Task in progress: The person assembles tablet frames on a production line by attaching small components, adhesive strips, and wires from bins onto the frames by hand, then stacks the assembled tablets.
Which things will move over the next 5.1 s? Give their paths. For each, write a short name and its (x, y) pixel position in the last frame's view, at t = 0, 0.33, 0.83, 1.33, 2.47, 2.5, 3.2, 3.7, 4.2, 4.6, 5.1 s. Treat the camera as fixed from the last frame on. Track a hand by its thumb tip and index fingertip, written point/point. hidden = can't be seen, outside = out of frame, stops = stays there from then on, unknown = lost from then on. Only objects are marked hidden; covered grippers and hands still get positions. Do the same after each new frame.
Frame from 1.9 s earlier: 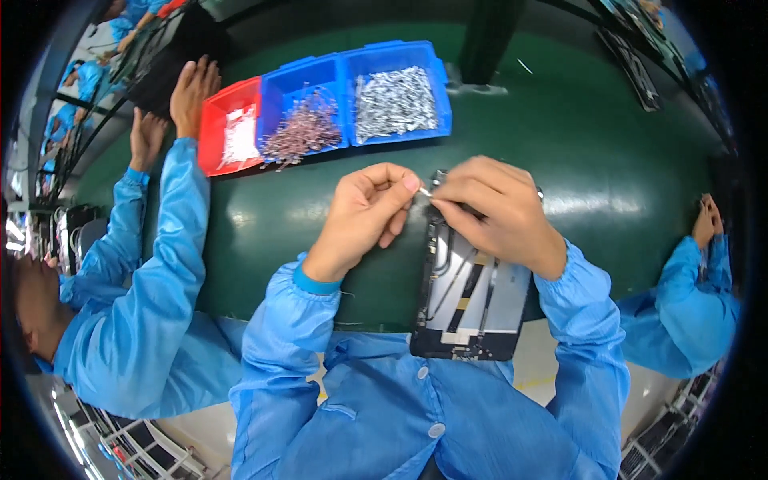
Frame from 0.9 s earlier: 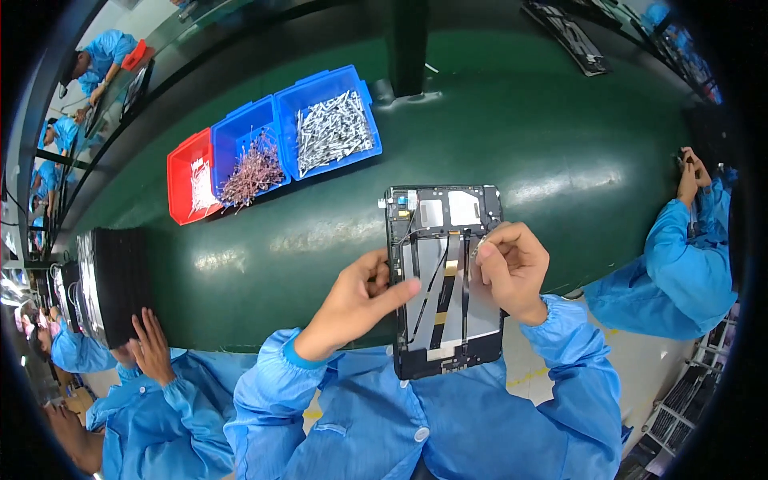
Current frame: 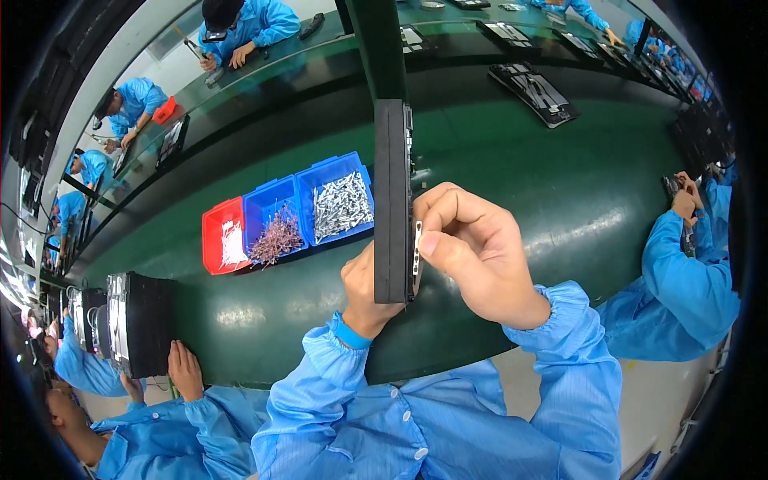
black tablet frame: (394, 202) (398, 200) (400, 205) (403, 209) (465, 273) (471, 274) (557, 224) stops
black tablet frame: (534, 94) (534, 94) (534, 94) (534, 94) (534, 94) (534, 94) (475, 99) (469, 90) (486, 165) (465, 277) (434, 302)
small silver button strip: (418, 246) (418, 244) (420, 253) (424, 260) hidden hidden hidden hidden hidden hidden hidden
small component with thin wires: hidden hidden hidden hidden hidden hidden hidden hidden (275, 256) (260, 246) (233, 255)
left hand: (418, 262)/(408, 238) (419, 258)/(409, 231) (418, 263)/(410, 235) (418, 265)/(410, 239) (445, 274)/(446, 269) (457, 276)/(457, 272) (403, 285)/(404, 276) (286, 274)/(272, 260) (276, 261)/(270, 254) (257, 251)/(256, 246) (231, 262)/(229, 253)
right hand: (421, 245)/(422, 243) (421, 243)/(425, 243) (423, 250)/(435, 253) (430, 256)/(437, 258) (519, 245)/(512, 218) (520, 255)/(511, 230) (515, 108)/(509, 112) (487, 89)/(485, 92) (544, 180)/(554, 214) (498, 337)/(498, 364) (507, 286)/(513, 261)

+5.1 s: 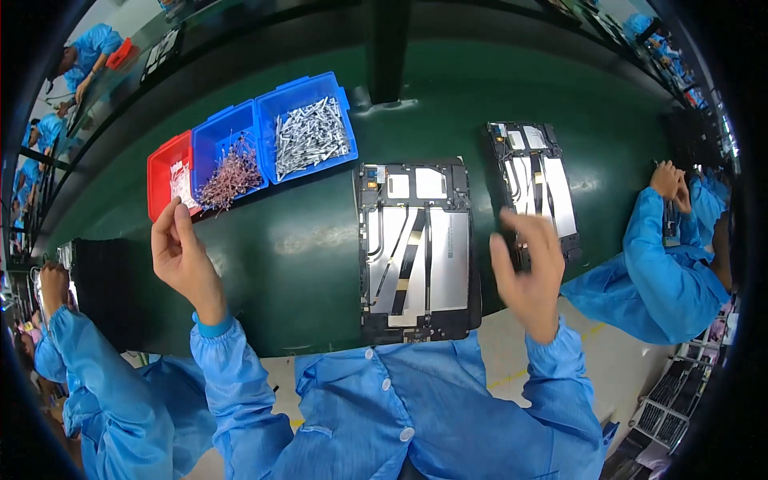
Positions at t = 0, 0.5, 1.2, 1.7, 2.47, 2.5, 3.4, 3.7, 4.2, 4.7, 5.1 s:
black tablet frame: (416, 252) (419, 247) (431, 264) stops
small component with thin wires: (181, 200) (394, 267) (397, 268) (386, 261) (376, 232) (377, 232) (375, 234) (376, 234) (388, 234) (395, 226) (392, 220)
left hand: (179, 209)/(177, 199) (388, 272)/(389, 263) (386, 274)/(386, 264) (373, 264)/(374, 256) (367, 235)/(366, 232) (367, 235)/(366, 233) (371, 236)/(365, 238) (370, 240)/(364, 238) (381, 234)/(370, 229) (390, 228)/(378, 225) (386, 221)/(380, 220)
right hand: (500, 242)/(510, 215) (512, 213)/(516, 192) (482, 239)/(491, 215) (401, 269)/(399, 258) (393, 240)/(395, 234) (392, 241)/(394, 234) (392, 241)/(390, 234) (393, 242)/(392, 235) (408, 236)/(413, 231) (337, 136)/(336, 131) (343, 136)/(342, 136)

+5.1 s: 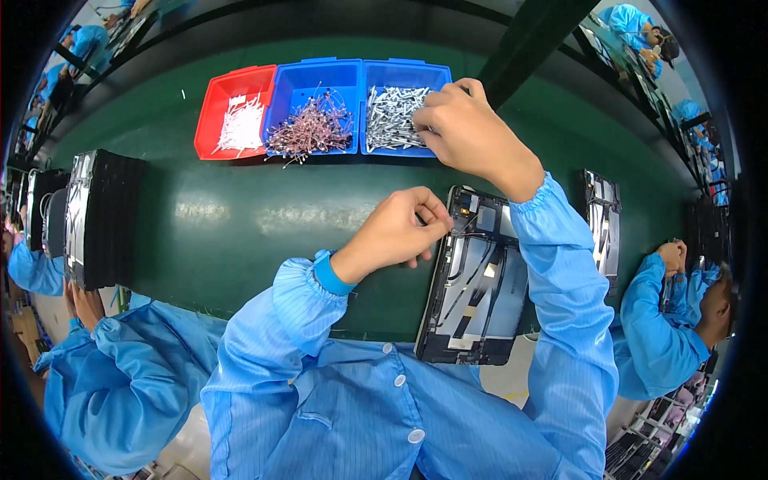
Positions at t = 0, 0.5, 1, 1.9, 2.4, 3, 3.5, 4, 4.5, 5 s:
black tablet frame: (478, 278) (478, 278) (478, 278) (478, 278) (478, 278) (478, 278) (481, 282) (519, 171) (479, 136) (482, 138)
small silver button strip: hidden (432, 120) (424, 149) (439, 175) (435, 186) (534, 204) (507, 273) (616, 241) (564, 214) (562, 212)
left hand: (452, 226)/(442, 223) (441, 206)/(433, 205) (418, 164)/(410, 153) (430, 177)/(435, 188) (424, 175)/(425, 185) (213, 124)/(210, 130) (452, 307)/(430, 255) (519, 231)/(509, 220) (471, 201)/(470, 155) (470, 206)/(466, 150)
right hand: (432, 131)/(430, 131) (439, 121)/(441, 117) (438, 135)/(439, 136) (449, 169)/(442, 169) (447, 192)/(446, 187) (542, 202)/(539, 204) (511, 272)/(513, 275) (627, 239)/(620, 234) (574, 212)/(571, 215) (566, 213)/(566, 209)

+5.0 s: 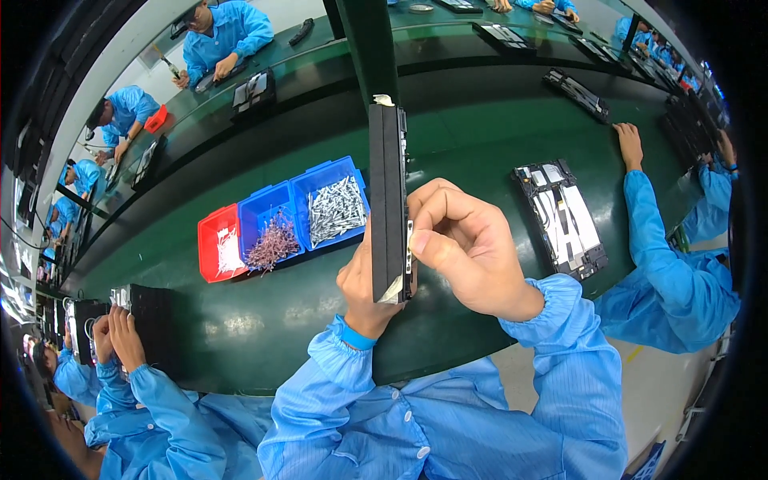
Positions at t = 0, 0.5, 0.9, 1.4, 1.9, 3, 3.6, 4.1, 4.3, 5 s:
black tablet frame: (389, 202) (396, 207) (399, 207) (406, 210) (377, 205) (571, 221) (564, 204) stops
small silver button strip: (409, 246) (414, 254) (417, 256) (425, 259) hidden hidden hidden hidden hidden hidden
left hand: (407, 258)/(378, 218) (406, 254)/(378, 218) (406, 256)/(380, 217) (413, 255)/(379, 216) (403, 256)/(390, 236) (417, 285)/(415, 275) (400, 290)/(399, 279) (282, 273)/(267, 262) (277, 275)/(261, 265) (267, 272)/(260, 266)
right hand: (413, 245)/(415, 241) (420, 251)/(428, 256) (425, 252)/(433, 255) (425, 243)/(429, 233) (490, 231)/(497, 196) (603, 226)/(601, 221) (552, 238)/(558, 201) (496, 235)/(496, 210) (468, 236)/(465, 218) (454, 226)/(450, 214)

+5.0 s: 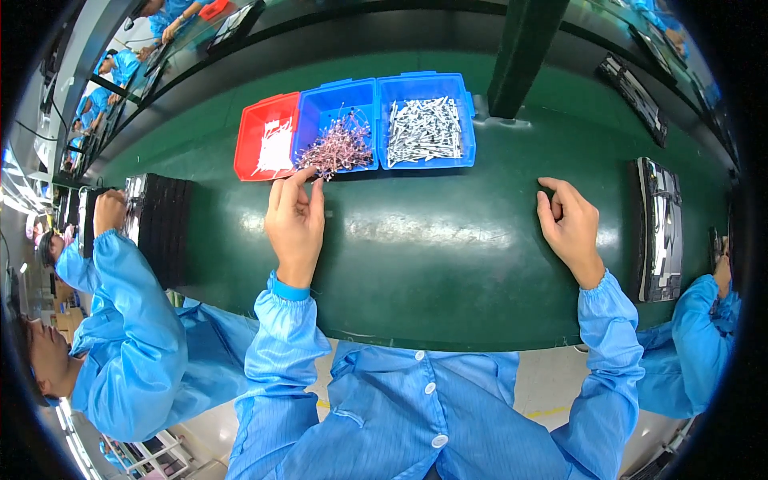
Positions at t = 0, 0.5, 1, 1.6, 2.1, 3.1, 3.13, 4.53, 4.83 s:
black tablet frame: (632, 98) (632, 98) (632, 98) (632, 98) (632, 98) (632, 98) (632, 98) (580, 166) (545, 258)
small component with thin wires: (317, 178) (299, 177) (316, 181) (470, 220) (470, 221) (469, 226) (470, 223) (467, 224) (511, 269)
left hand: (318, 182)/(311, 173) (292, 177)/(290, 175) (308, 185)/(312, 186) (457, 209)/(454, 210) (461, 216)/(460, 222) (455, 223)/(456, 218) (455, 223)/(455, 218) (461, 226)/(461, 221) (501, 273)/(504, 266)
right hand: (544, 196)/(545, 183) (545, 196)/(545, 183) (536, 204)/(538, 189) (486, 233)/(489, 223) (475, 233)/(480, 222) (495, 226)/(500, 218) (497, 223)/(502, 212) (589, 218)/(571, 255) (524, 365)/(502, 386)

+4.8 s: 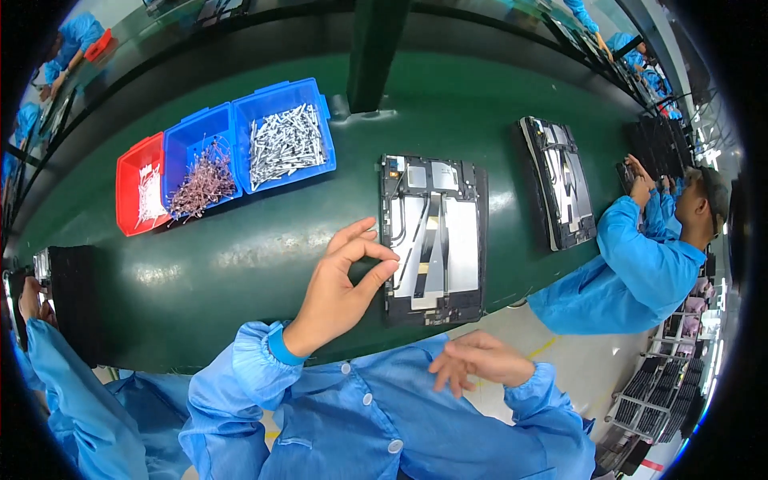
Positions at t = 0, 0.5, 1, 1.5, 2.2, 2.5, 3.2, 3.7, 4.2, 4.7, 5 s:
black tablet frame: (432, 240) (413, 240) (392, 286) (394, 295) stops
small component with thin wires: (400, 260) (408, 248) (385, 314) (401, 319) (354, 294) (347, 271) (340, 269) (337, 269) (339, 271) (349, 267) (351, 264)
left hand: (390, 268)/(391, 260) (403, 258)/(398, 251) (381, 320)/(379, 316) (396, 325)/(390, 321) (343, 300)/(343, 291) (334, 284)/(332, 265) (331, 275)/(328, 275) (331, 275)/(326, 277) (329, 279)/(326, 277) (337, 271)/(325, 266) (342, 269)/(332, 264)
right hand: (447, 345)/(435, 371) (439, 179)/(453, 156) (412, 215)/(424, 188) (393, 224)/(422, 208) (368, 306)/(364, 294) (360, 280)/(360, 269) (355, 275)/(353, 270) (355, 277)/(353, 271) (355, 279)/(354, 272) (368, 270)/(373, 263) (371, 265)/(377, 259)

